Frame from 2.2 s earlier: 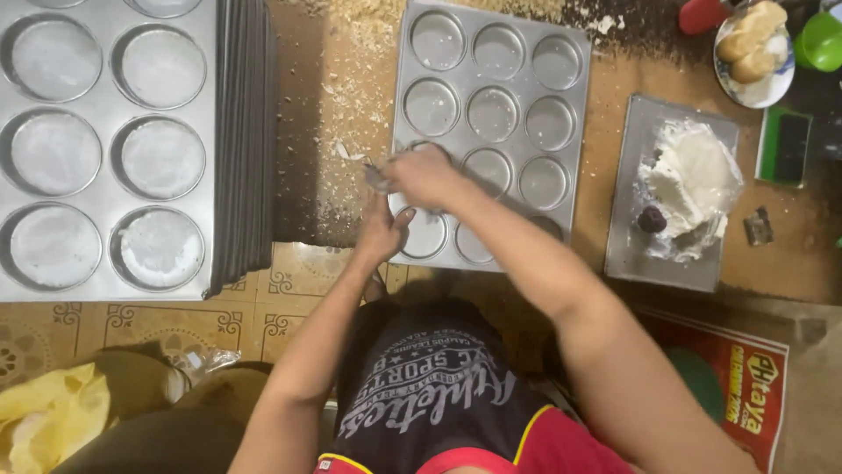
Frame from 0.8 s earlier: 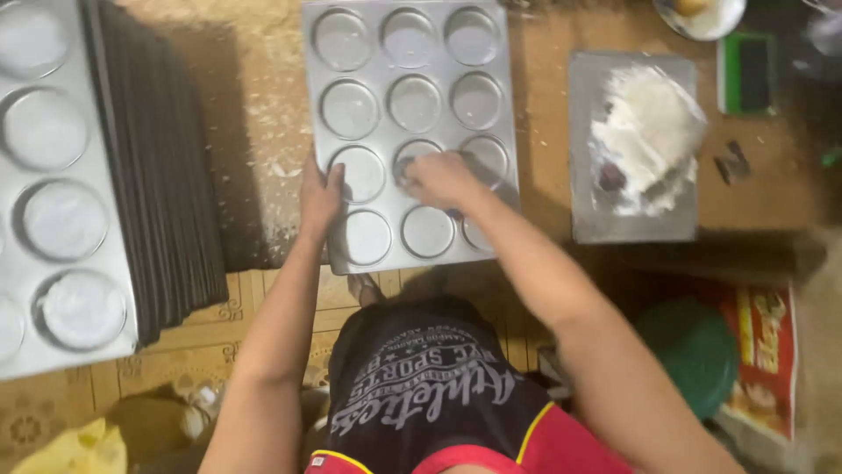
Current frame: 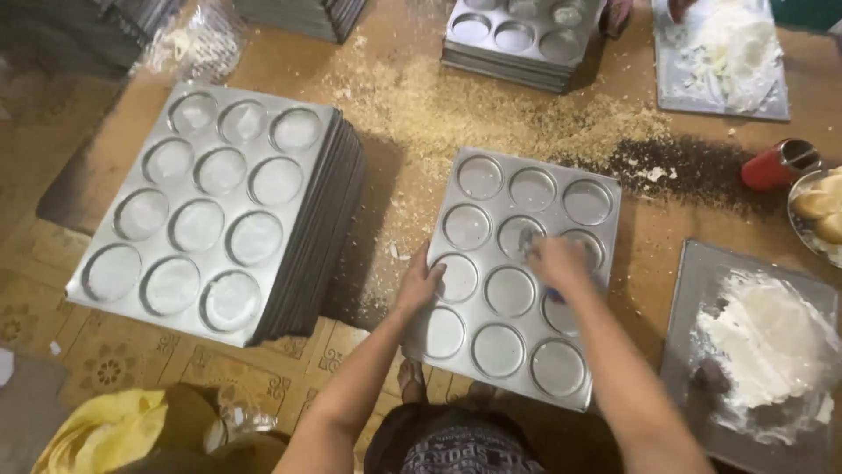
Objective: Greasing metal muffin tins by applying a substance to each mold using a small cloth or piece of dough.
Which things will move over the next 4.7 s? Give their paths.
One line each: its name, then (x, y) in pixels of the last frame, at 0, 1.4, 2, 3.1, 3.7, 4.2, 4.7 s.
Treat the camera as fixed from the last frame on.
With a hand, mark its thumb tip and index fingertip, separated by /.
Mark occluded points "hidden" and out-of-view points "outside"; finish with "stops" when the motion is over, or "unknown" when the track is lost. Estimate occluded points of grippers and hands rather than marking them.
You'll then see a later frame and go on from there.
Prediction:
crumpled grey, red and blue rag: (534, 253) (523, 206) (546, 208) (454, 154) (485, 205) (606, 227) (612, 236)
right hand: (536, 254)/(538, 251) (526, 210)/(528, 207) (549, 223)/(552, 218) (460, 169)/(457, 173) (478, 216)/(481, 218) (599, 238)/(605, 237) (614, 248)/(620, 252)

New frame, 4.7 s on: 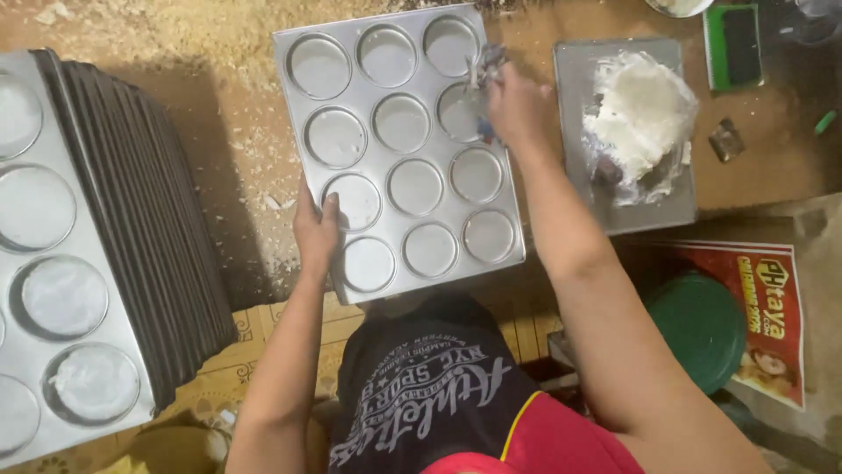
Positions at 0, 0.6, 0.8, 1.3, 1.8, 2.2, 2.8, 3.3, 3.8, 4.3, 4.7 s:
silver twelve-cup muffin tin: (408, 155) (407, 158) (408, 158) (409, 164) (290, 165) (187, 153) (345, 166) (409, 166) stops
crumpled grey, red and blue rag: (485, 72) (446, 130) (473, 142) (456, 151) (504, 175) (543, 160) (528, 182) stops
small dark round greasing wad: (606, 171) (606, 171) (606, 171) (606, 171) (606, 171) (606, 171) (615, 171) (632, 144) (486, 239) (467, 197) (459, 53)
left hand: (331, 198)/(307, 172) (339, 196)/(309, 174) (338, 196)/(308, 176) (336, 200)/(307, 181) (223, 200)/(166, 164) (156, 188)/(135, 164) (273, 220)/(255, 212) (350, 213)/(302, 194) (353, 247)/(315, 221) (357, 249)/(316, 224) (357, 251)/(317, 230)
right hand: (492, 85)/(499, 87) (455, 149)/(455, 145) (489, 156)/(487, 154) (462, 163)/(464, 156) (508, 175)/(510, 171) (544, 165)/(548, 164) (596, 178)/(614, 161) (620, 146)/(631, 134) (480, 248)/(481, 237) (469, 193)/(464, 179) (448, 79)/(443, 61)

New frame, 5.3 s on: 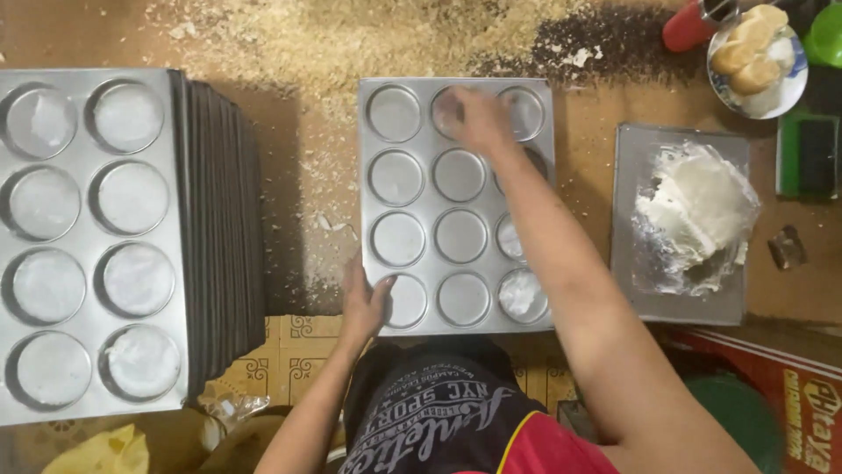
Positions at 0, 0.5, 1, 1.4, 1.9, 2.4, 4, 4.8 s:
silver twelve-cup muffin tin: (459, 205) (462, 209) (457, 208) (456, 208) (457, 206) (464, 205) outside (166, 351)
small dark round greasing wad: (450, 108) (389, 179) (518, 179) (681, 232) (456, 231) (390, 303) (383, 296) (596, 251)
left hand: (389, 280)/(363, 249) (387, 283)/(359, 251) (390, 285)/(373, 267) (383, 324)/(372, 294) (369, 336)/(358, 296) (378, 325)/(366, 290) outside unknown
right hand: (454, 106)/(455, 96) (387, 178)/(391, 161) (508, 188)/(515, 170) (670, 234)/(679, 230) (453, 239)/(456, 217) (388, 302)/(396, 294) (407, 298)/(405, 296) (585, 251)/(600, 240)

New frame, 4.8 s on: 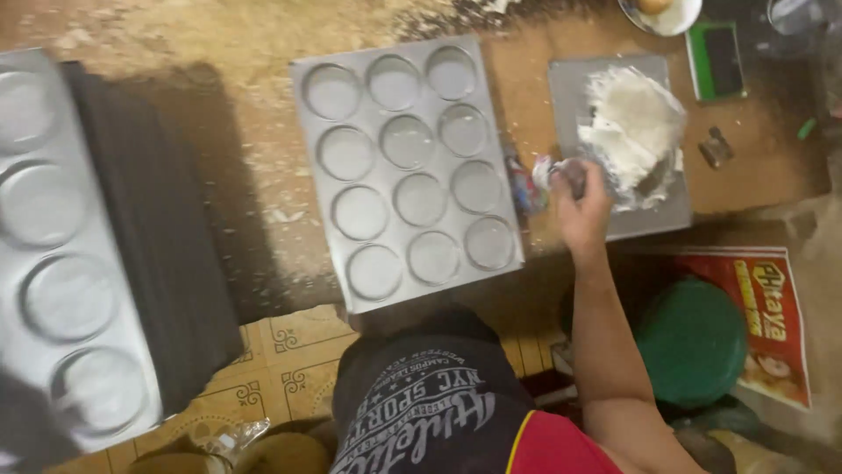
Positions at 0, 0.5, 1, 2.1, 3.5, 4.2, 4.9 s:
crumpled grey, red and blue rag: (522, 184) (522, 184) (497, 209) (344, 279) (386, 272) (466, 251) (441, 230)
small dark round greasing wad: (566, 175) (609, 168) (618, 174) stops
right hand: (554, 179)/(566, 165) (584, 172)/(600, 159) (509, 220)/(507, 205) (370, 270)/(352, 269) (405, 288)/(402, 275) (471, 257)/(480, 251) (452, 226)/(454, 234)

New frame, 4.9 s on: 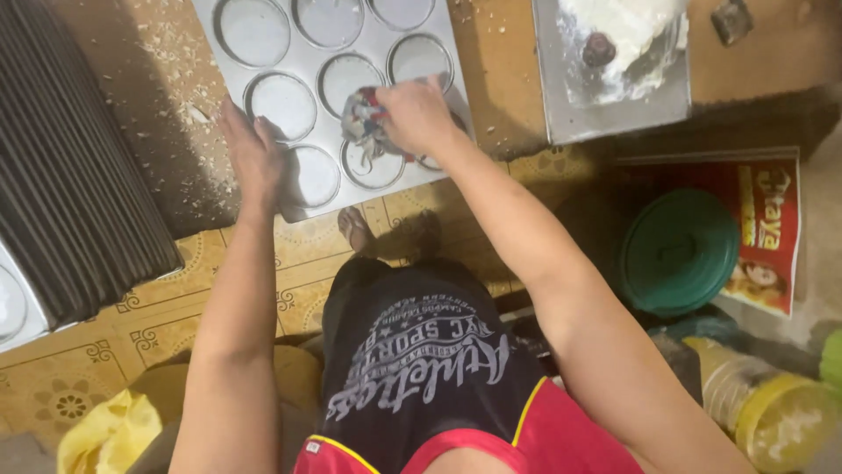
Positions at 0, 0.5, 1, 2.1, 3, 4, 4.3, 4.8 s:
crumpled grey, red and blue rag: (367, 121) (400, 151) (391, 103) (381, 61) (291, 14) outside outside (303, 46)
left hand: (257, 120)/(227, 101) (260, 123)/(230, 96) (258, 123)/(225, 95) (255, 115)/(226, 89) (255, 119)/(226, 91) (261, 81)/(214, 63) (246, 83)/(213, 59) (233, 86)/(208, 72)
right hand: (381, 116)/(385, 127) (413, 164)/(424, 156) (407, 121)/(411, 118) (388, 60)/(399, 57) (290, 43)/(289, 42) outside outside (331, 44)/(316, 18)

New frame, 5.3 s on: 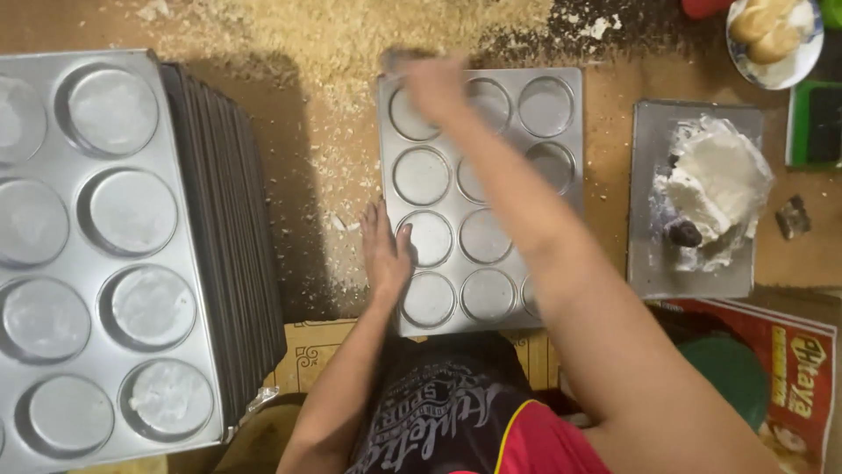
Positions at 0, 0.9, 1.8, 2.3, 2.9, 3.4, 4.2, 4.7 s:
silver twelve-cup muffin tin: (483, 205) (499, 208) (489, 213) (492, 217) (494, 216) (487, 210) (483, 208) hidden
crumpled grey, red and blue rag: (400, 62) (500, 129) (491, 135) (552, 136) (546, 143) (506, 154) (493, 189) (579, 214)
left hand: (407, 232)/(382, 205) (431, 232)/(398, 210) (412, 238)/(386, 210) (416, 237)/(388, 212) (420, 234)/(391, 208) (412, 232)/(387, 206) (409, 230)/(385, 212) unknown
right hand: (407, 85)/(408, 89) (499, 149)/(505, 115) (523, 146)/(529, 143) (547, 146)/(551, 148) (545, 152)/(536, 145) (515, 152)/(520, 150) (490, 214)/(492, 201) (584, 219)/(585, 210)

